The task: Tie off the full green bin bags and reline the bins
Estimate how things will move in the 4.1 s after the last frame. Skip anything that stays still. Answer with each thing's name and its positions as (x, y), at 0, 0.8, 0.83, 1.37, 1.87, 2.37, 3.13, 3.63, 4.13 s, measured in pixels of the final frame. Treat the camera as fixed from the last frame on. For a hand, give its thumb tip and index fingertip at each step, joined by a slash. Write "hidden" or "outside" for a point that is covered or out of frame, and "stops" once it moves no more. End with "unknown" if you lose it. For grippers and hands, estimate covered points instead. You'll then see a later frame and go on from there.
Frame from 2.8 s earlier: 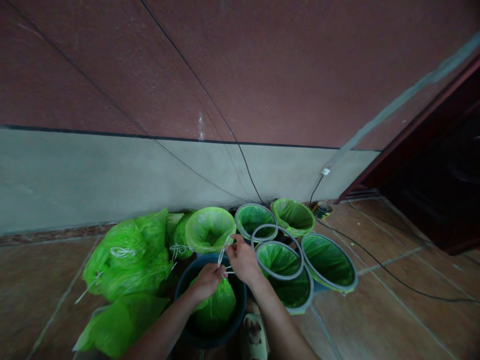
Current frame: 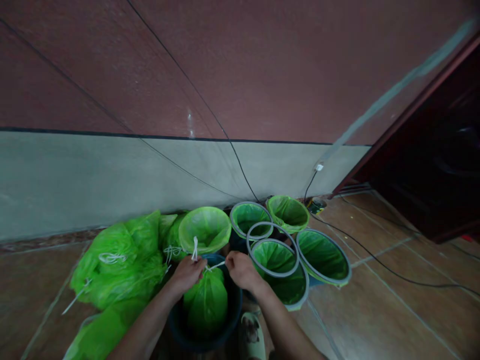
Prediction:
full green drawstring bin bag: (205, 302) (209, 306) (209, 307) (207, 303) (206, 306) (207, 305) (213, 299) (212, 308) (212, 311)
left hand: (206, 260)/(204, 272) (221, 261)/(219, 269) (220, 260)/(218, 268) (216, 268)/(214, 265) (215, 259)/(218, 250) (216, 257)/(215, 249) unknown
right hand: (230, 262)/(226, 265) (220, 260)/(215, 263) (219, 264)/(214, 267) (217, 272)/(217, 276) (216, 260)/(211, 267) (215, 258)/(215, 265) (229, 271)/(229, 273) (218, 288)/(211, 260) (210, 282)/(204, 260)

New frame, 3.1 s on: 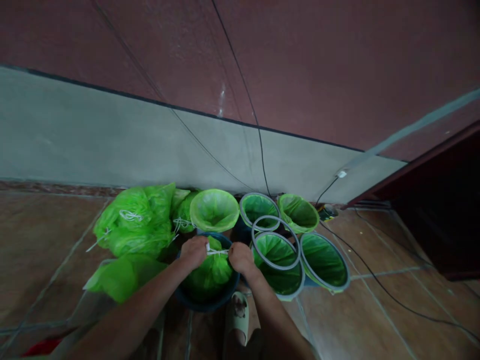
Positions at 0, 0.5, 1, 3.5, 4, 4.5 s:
full green drawstring bin bag: (209, 272) (208, 279) (209, 281) (157, 190) stops
empty green bin bag: (124, 277) (124, 277) (124, 277) (179, 217) (227, 252) (214, 241)
right hand: (232, 251)/(230, 253) (221, 262)/(218, 237) (215, 255)/(212, 235) unknown

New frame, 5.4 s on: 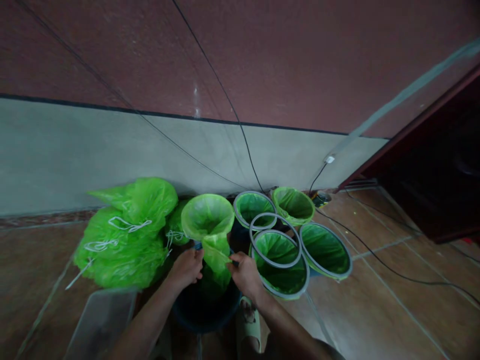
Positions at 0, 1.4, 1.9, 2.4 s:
empty green bin bag: (215, 264) (213, 266) (210, 280) (207, 283)
right hand: (230, 264)/(226, 264) (216, 292)/(209, 290) (259, 282)/(255, 281) (244, 273)/(241, 264)

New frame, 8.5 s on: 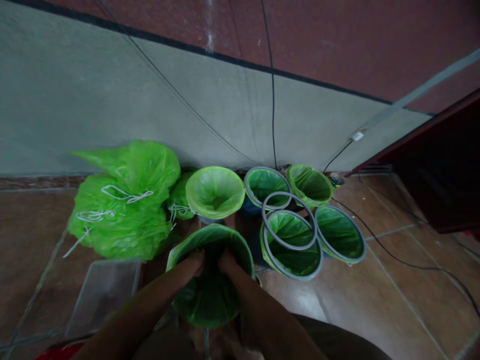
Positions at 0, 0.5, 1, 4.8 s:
empty green bin bag: hidden (210, 278) (210, 279) (211, 269)

